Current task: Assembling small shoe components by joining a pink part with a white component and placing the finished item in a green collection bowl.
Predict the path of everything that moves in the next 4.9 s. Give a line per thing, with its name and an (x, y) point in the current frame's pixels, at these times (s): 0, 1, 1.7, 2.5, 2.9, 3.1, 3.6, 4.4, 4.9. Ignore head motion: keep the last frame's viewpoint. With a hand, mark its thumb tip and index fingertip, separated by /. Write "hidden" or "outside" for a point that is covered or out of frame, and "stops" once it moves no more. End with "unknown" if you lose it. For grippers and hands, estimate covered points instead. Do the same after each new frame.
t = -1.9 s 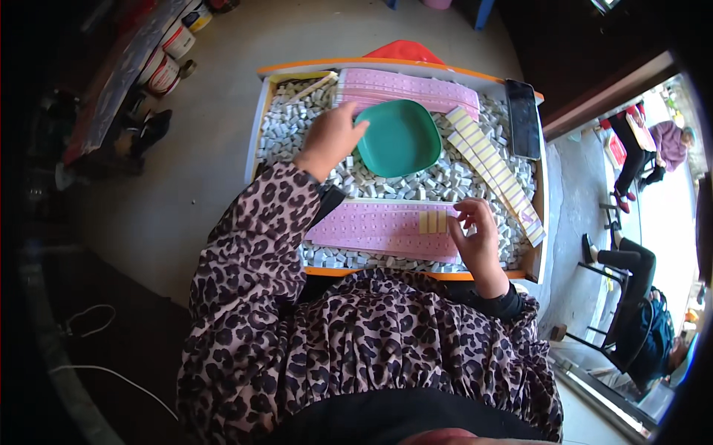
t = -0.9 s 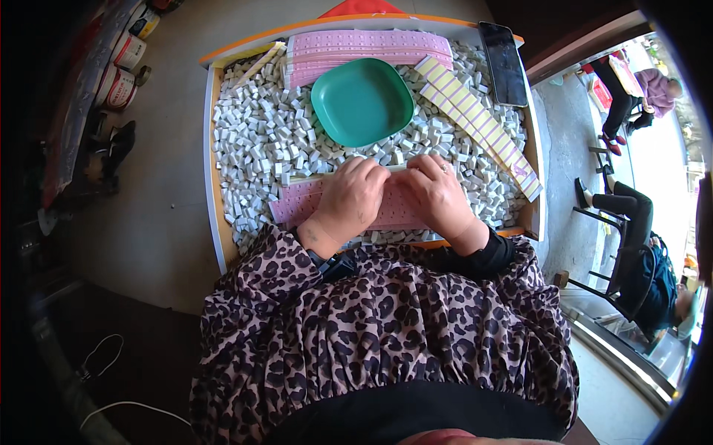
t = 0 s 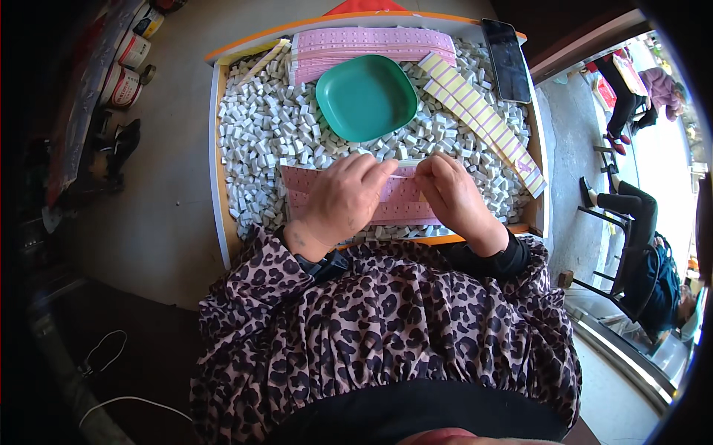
small white component: hidden (280, 134) (409, 172) (396, 162) (393, 157) (394, 158) (390, 170) (340, 83) (340, 83)
small white component: hidden hidden hidden hidden hidden hidden hidden (300, 125) (348, 136)
left hand: (390, 181)/(388, 171) (289, 132)/(276, 131) (405, 174)/(410, 162) (395, 164)/(399, 154) (390, 164)/(394, 150) (391, 165)/(394, 151) (389, 173)/(399, 148) (301, 127)/(297, 117) (350, 145)/(345, 137)
right hand: (420, 180)/(424, 176) (428, 170)/(431, 161) (424, 176)/(422, 165) (422, 175)/(438, 170) (399, 166)/(420, 163) (398, 168)/(419, 165) (394, 180)/(406, 164) (433, 167)/(437, 152) (428, 178)/(428, 164)

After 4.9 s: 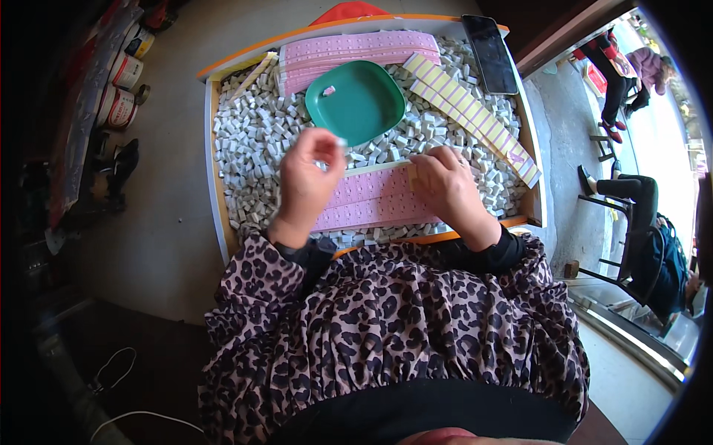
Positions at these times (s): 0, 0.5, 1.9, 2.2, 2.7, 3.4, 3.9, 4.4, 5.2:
small white component: (340, 142) (389, 169) (382, 166) (383, 166) (380, 161) (379, 168) (379, 185) (381, 189) (337, 94)
left hand: (342, 151)/(337, 143) (386, 176)/(391, 162) (381, 172)/(387, 157) (378, 171)/(384, 157) (380, 170)/(378, 148) (378, 175)/(376, 164) (376, 189)/(380, 180) (379, 193)/(387, 182) (309, 138)/(302, 136)
right hand: (422, 178)/(421, 164) (413, 186)/(407, 176) (392, 172)/(405, 169) (389, 175)/(403, 170) (390, 177)/(394, 162) (389, 176)/(392, 170) (385, 191)/(391, 158) (385, 198)/(387, 167) (402, 175)/(407, 167)

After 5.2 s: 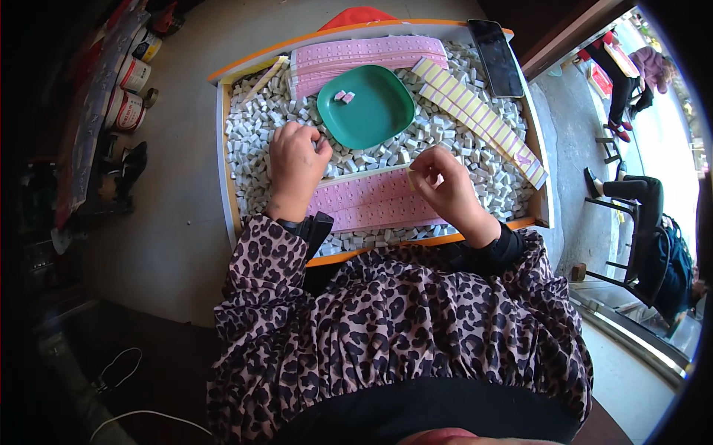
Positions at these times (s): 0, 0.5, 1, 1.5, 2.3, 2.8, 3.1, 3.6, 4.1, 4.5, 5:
small white component: (316, 142) (386, 178) (381, 171) (384, 171) (389, 168) (386, 174) (386, 156) (386, 125) stops
small white component: hidden hidden hidden hidden hidden hidden hidden hidden (311, 145) (367, 181) (363, 172)
left hand: (321, 140)/(314, 139) (389, 183)/(388, 177) (383, 175)/(385, 166) (383, 178)/(386, 164) (379, 176)/(387, 161) (390, 180)/(395, 156) (378, 177)/(380, 160) (359, 120)/(358, 101) (314, 148)/(309, 139) (376, 186)/(377, 176) (369, 173)/(375, 160)
right hand: (412, 177)/(417, 169) (403, 182)/(401, 169) (417, 189)/(418, 176) (424, 177)/(435, 170) (391, 177)/(410, 171) (386, 182)/(396, 171) (395, 179)/(393, 164) (418, 170)/(421, 153) (413, 172)/(414, 162) (395, 181)/(391, 169) (406, 196)/(395, 182)

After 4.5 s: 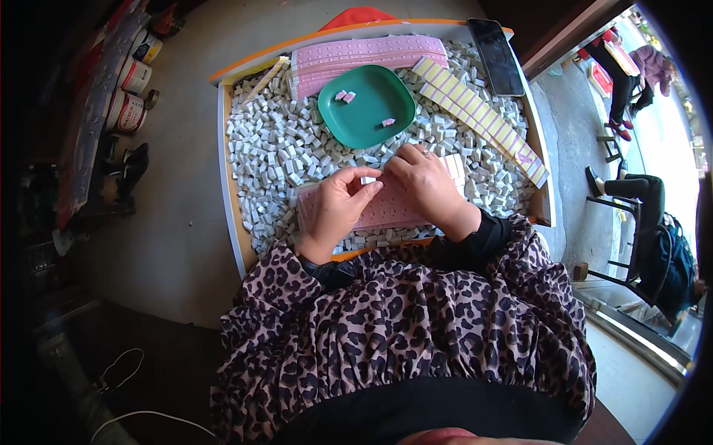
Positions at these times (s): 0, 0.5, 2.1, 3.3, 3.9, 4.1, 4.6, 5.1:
small white component: (368, 180) (363, 171) (378, 174) (380, 170) (362, 110) (319, 120) (380, 111) (380, 111)
left hand: (377, 185)/(378, 176) (369, 173)/(375, 159) (372, 178)/(380, 163) (379, 178)/(383, 157) (354, 116)/(356, 103) (319, 122)/(317, 114) (343, 129)/(337, 128) (337, 156)/(334, 144)
right hand: (396, 180)/(391, 168) (406, 195)/(395, 181) (393, 179)/(410, 172) (386, 187)/(392, 172) (411, 169)/(414, 153) (412, 170)/(414, 154) (411, 173)/(412, 159) (387, 181)/(386, 172)

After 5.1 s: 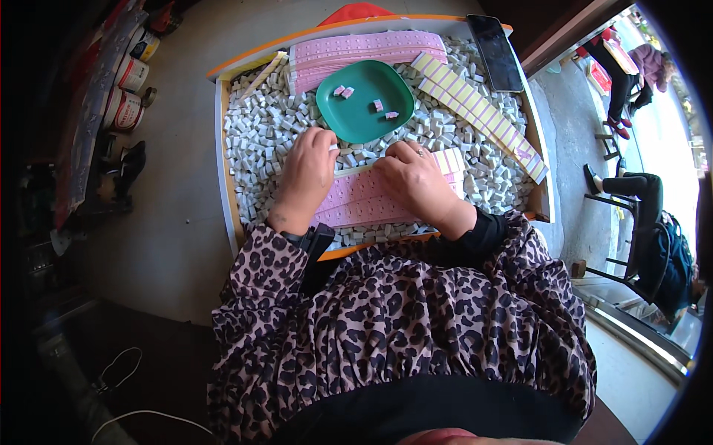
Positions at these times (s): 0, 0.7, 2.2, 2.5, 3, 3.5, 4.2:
small white component: (333, 147) (354, 165) (377, 173) (370, 170) (356, 144) (369, 94) (369, 94)
small white component: hidden hidden hidden hidden hidden (320, 154) (357, 176)
left hand: (336, 150)/(333, 138) (356, 168)/(361, 156) (379, 179)/(384, 147) (371, 176)/(372, 153) (364, 142)/(367, 120) (321, 155)/(315, 152) (358, 178)/(355, 172)
right hand: (386, 176)/(385, 167) (399, 193)/(391, 180) (377, 182)/(392, 171) (380, 183)/(386, 167) (402, 169)/(405, 148) (400, 173)/(401, 153) (380, 184)/(376, 172)

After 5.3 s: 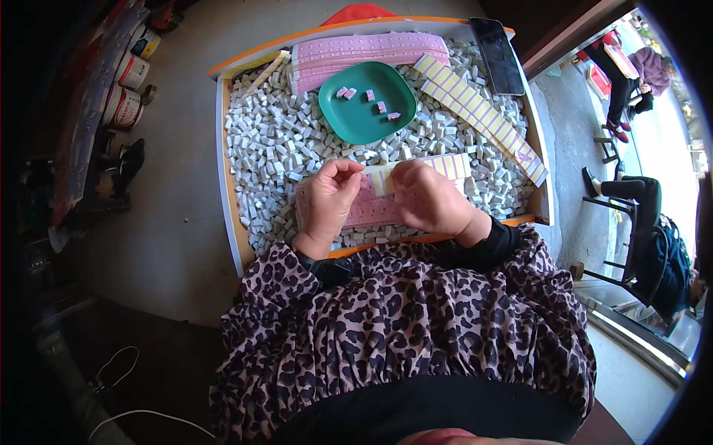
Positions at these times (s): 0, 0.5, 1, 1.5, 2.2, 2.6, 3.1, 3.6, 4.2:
small white component: (363, 171) (366, 156) (372, 169) (371, 162) (371, 165) (369, 170) (367, 165) (373, 176) (365, 108)
small pink sticker: hidden (392, 149) (372, 133) (379, 163) (380, 165) hidden hidden hidden hidden
left hand: (358, 175)/(359, 168) (360, 159)/(359, 153) (369, 174)/(368, 160) (366, 168)/(368, 150) (364, 170)/(369, 156) (370, 178)/(377, 150) (368, 170)/(369, 159) (371, 177)/(380, 166) (330, 121)/(325, 113)
right hand: (400, 207)/(394, 180) (399, 193)/(407, 150) (380, 173)/(388, 137) (380, 168)/(401, 164) (378, 173)/(395, 165) (373, 181)/(382, 165) (386, 175)/(384, 158) (378, 184)/(385, 167) (401, 172)/(405, 159)

